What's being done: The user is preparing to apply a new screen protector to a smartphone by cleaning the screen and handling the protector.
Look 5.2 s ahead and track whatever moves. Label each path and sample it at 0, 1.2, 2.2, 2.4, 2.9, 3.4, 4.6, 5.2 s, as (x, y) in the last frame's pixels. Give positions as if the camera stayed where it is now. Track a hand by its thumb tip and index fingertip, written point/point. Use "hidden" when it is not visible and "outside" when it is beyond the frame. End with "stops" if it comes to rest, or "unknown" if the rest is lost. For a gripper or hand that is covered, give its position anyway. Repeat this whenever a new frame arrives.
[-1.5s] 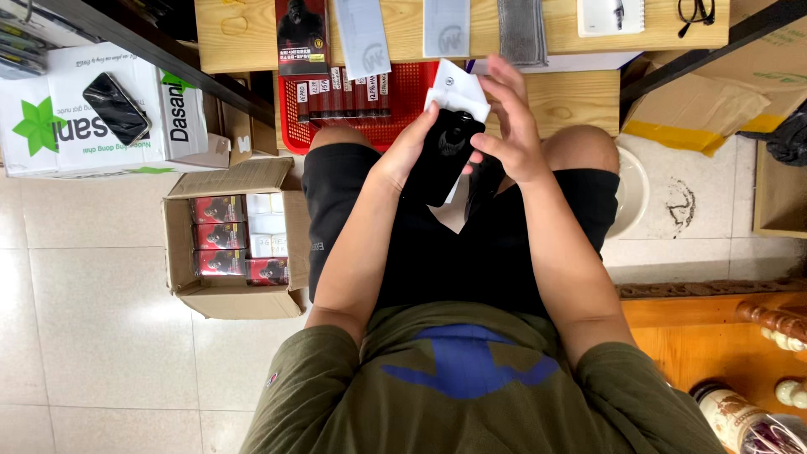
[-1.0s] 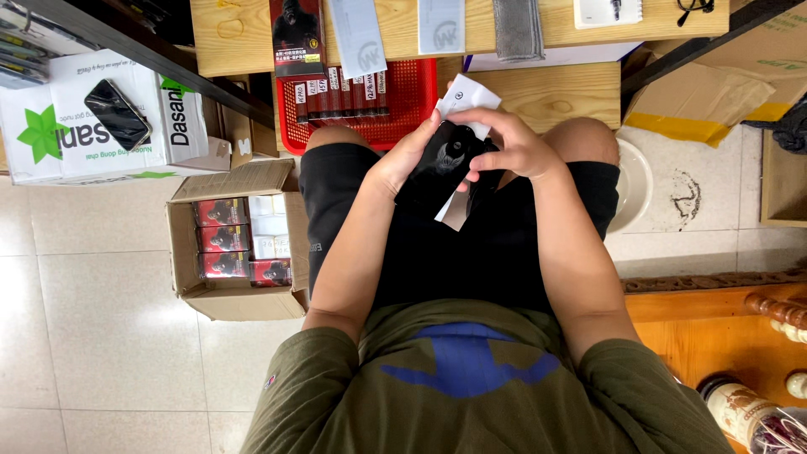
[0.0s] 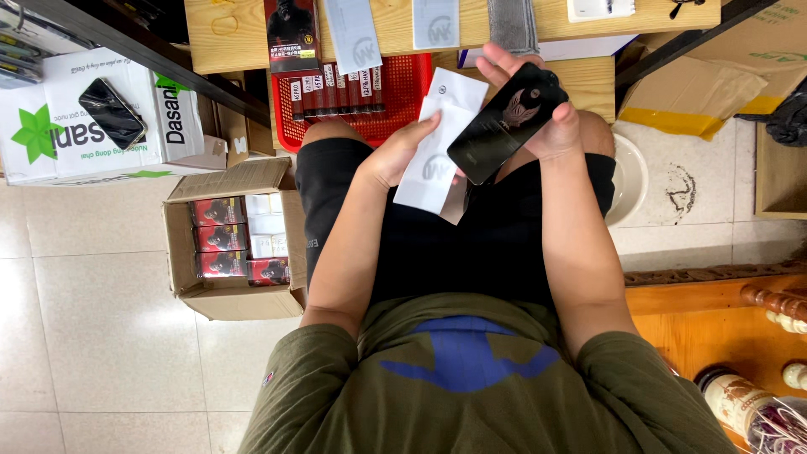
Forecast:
black screen protector with eagle print: (507, 124) (550, 90) (520, 94) (517, 91) (492, 94) hidden hidden hidden
white paper sleeve with logo: (440, 141) (446, 174) (455, 190) (454, 187) (456, 187) (446, 169) (428, 125) (452, 76)
left hand: (440, 115)/(464, 125) (465, 131)/(468, 138) (481, 147)/(485, 152) (477, 142)/(482, 146) (473, 135)/(481, 136) (449, 114)/(453, 118) (425, 105)/(416, 92) (413, 90)/(395, 69)
right hand: (550, 117)/(513, 73) (622, 54)/(559, 34) (582, 56)/(526, 36) (580, 52)/(534, 32) (538, 59)/(497, 45) (477, 90)/(443, 110) (428, 133)/(431, 133) (458, 89)/(455, 92)

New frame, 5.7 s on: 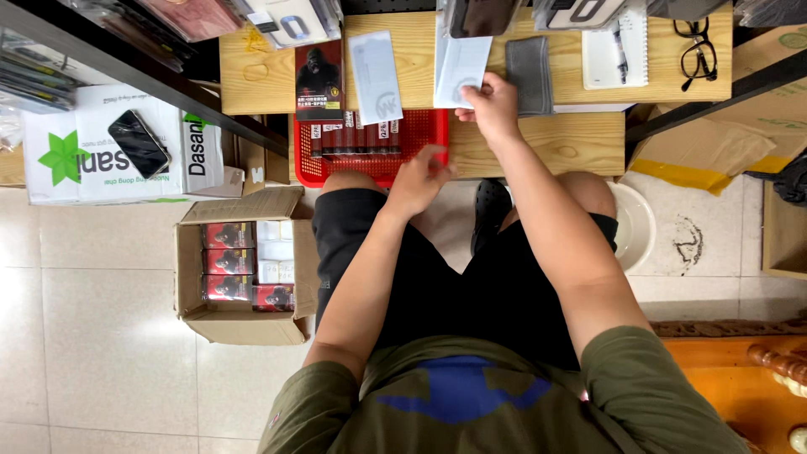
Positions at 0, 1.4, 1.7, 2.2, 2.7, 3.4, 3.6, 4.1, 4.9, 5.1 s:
white paper sleeve with logo: (463, 66) (450, 54) (451, 56) (465, 98) stops
white paper sleeve with logo: (375, 78) (375, 78) (375, 78) (379, 77) (439, 112) (428, 172) (432, 166) (418, 172) (468, 220) (474, 219)
black screen protector with eagle print: hidden hidden hidden hidden hidden hidden (427, 109) (408, 111) (493, 167) (503, 162)
left hand: (458, 165)/(448, 152) (436, 108)/(447, 88) (436, 108)/(445, 86) (378, 111)/(369, 125) (437, 160)/(429, 160) (396, 145)/(452, 149) (399, 144)/(454, 146) (383, 142)/(443, 139) (464, 185)/(501, 191) (466, 186)/(506, 193)
right hand: (463, 89)/(466, 79) (469, 93)/(471, 91) (470, 93)/(472, 87) (466, 122)/(469, 115) (454, 159)/(454, 157) (438, 205)/(436, 203) (442, 202)/(440, 196) (436, 210)/(432, 206) (506, 161)/(505, 162) (516, 154)/(513, 153)

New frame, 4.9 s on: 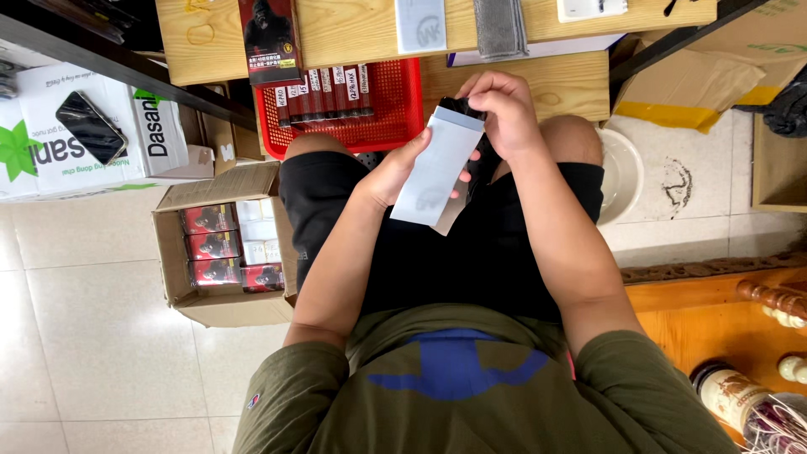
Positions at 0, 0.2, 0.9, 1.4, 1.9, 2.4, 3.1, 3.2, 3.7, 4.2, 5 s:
white paper sleeve with logo: (436, 168) (442, 167) (448, 171) (449, 181) (443, 179) (437, 210) (424, 206) (421, 204) (412, 197) (411, 197) (386, 183)
black screen protector with eagle print: (459, 108) (469, 101) (475, 102) (487, 101) (525, 88) (454, 139) (428, 144) (421, 141) (407, 133) (408, 133) (370, 112)
left hand: (428, 129)/(471, 135) (430, 130)/(476, 137) (443, 137)/(468, 133) (446, 144)/(474, 145) (444, 142)/(477, 154) (428, 123)/(475, 130) (398, 110)/(451, 105) (389, 108)/(441, 94) (370, 105)/(418, 80) (373, 104)/(421, 81) (331, 87)/(392, 76)
right hand: (473, 101)/(472, 101) (483, 92)/(479, 91) (488, 86)/(492, 90) (523, 53)/(476, 61) (607, 28)/(553, 26) (496, 61)/(446, 80) (473, 74)/(457, 78) (469, 74)/(466, 78) (484, 98)/(501, 115) (455, 101)/(453, 65) (397, 205)/(371, 158)

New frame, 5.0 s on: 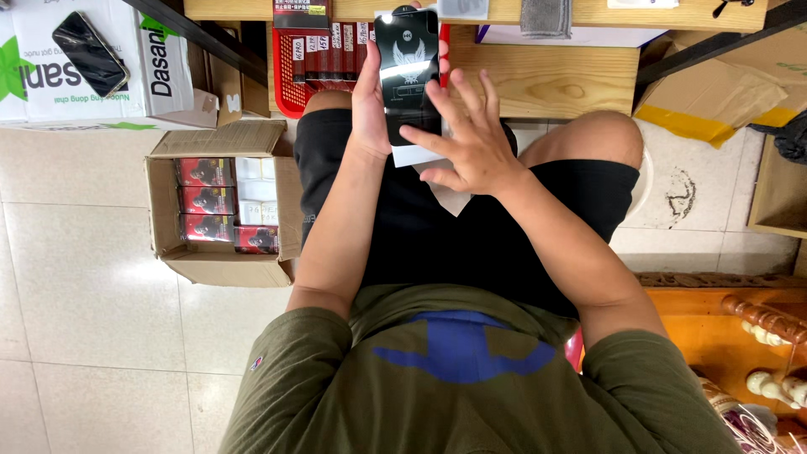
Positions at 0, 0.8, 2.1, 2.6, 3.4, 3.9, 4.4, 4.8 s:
white paper sleeve with logo: (415, 154) (435, 175) (411, 154) (417, 150) (412, 156) (413, 157) (431, 169) (434, 173)
black screen protector with eagle print: (409, 76) (445, 110) (399, 79) (399, 77) (406, 80) (412, 78) (436, 100) (441, 107)
left hand: (371, 42)/(438, 39) (426, 69)/(475, 85) (359, 42)/(429, 42) (357, 41)/(423, 32) (367, 44)/(431, 40) (373, 43)/(422, 29) (409, 59)/(457, 57) (423, 63)/(471, 66)
right hand: (422, 178)/(401, 126) (468, 113)/(469, 40) (421, 172)/(402, 120) (462, 99)/(463, 78) (426, 156)/(412, 102) (419, 176)/(401, 119) (457, 128)/(439, 63) (436, 142)/(424, 76)

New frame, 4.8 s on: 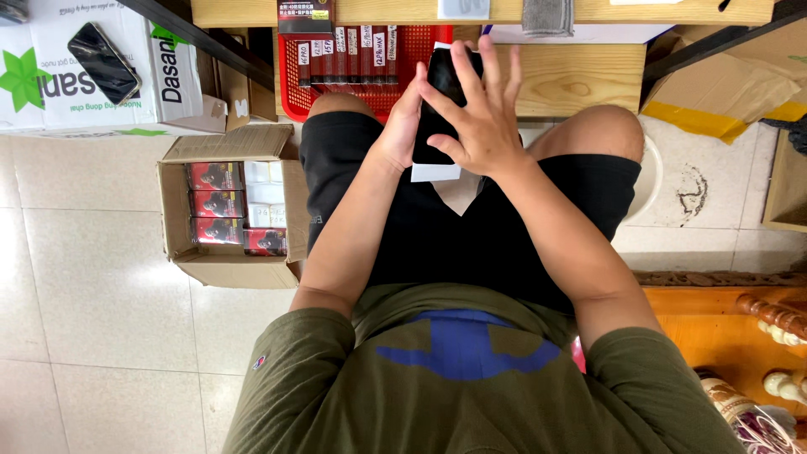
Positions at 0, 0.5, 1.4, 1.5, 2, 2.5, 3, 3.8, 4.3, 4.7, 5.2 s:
white paper sleeve with logo: (435, 172) (436, 170) (437, 170) (434, 170) (404, 160) (413, 154) (425, 168) (437, 168) (447, 139) (444, 95) (439, 98)
black screen protector with eagle print: (440, 106) (441, 103) (440, 103) (437, 104) (409, 79) (398, 80) (428, 99) (446, 104) (454, 89) (458, 88) (466, 85)
left hand: (421, 63)/(470, 64) (410, 64)/(461, 58) (416, 65)/(462, 66) (414, 65)/(458, 52) (373, 45)/(422, 24) (357, 41)/(420, 37) (395, 59)/(445, 45) (422, 66)/(461, 44) (444, 75)/(445, 37) (445, 80)/(435, 36) (440, 75)/(426, 35)
right hand: (435, 141)/(423, 76) (474, 103)/(478, 30) (456, 110)/(463, 40) (442, 123)/(441, 54) (406, 189)/(384, 137) (440, 155)/(429, 94) (457, 130)/(443, 63) (475, 85)/(489, 27) (440, 101)/(487, 33) (442, 100)/(484, 37) (454, 89)/(492, 35)

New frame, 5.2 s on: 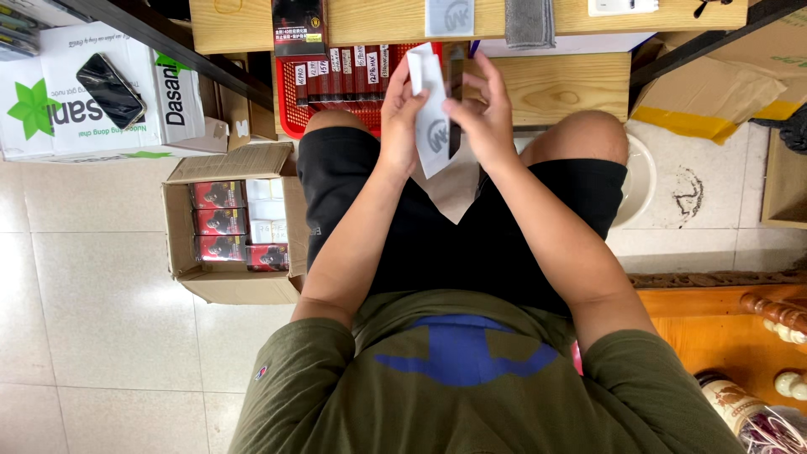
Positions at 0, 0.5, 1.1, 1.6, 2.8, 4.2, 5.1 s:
white paper sleeve with logo: (430, 111) (424, 113) (433, 119) (443, 125) (440, 122) (432, 116) (433, 116)
black screen protector with eagle print: (455, 98) (518, 86) (510, 85) (507, 87) (502, 89) stops
left hand: (429, 90)/(415, 53) (410, 90)/(427, 71) (423, 92)/(443, 86) (434, 91)/(463, 84) (429, 90)/(453, 85) (414, 85)/(431, 78) (415, 85)/(432, 80)
right hand: (443, 102)/(478, 51) (549, 76)/(496, 55) (543, 80)/(487, 55) (538, 79)/(483, 53) (534, 83)/(482, 59) (527, 79)/(478, 55) (528, 75)/(480, 55)

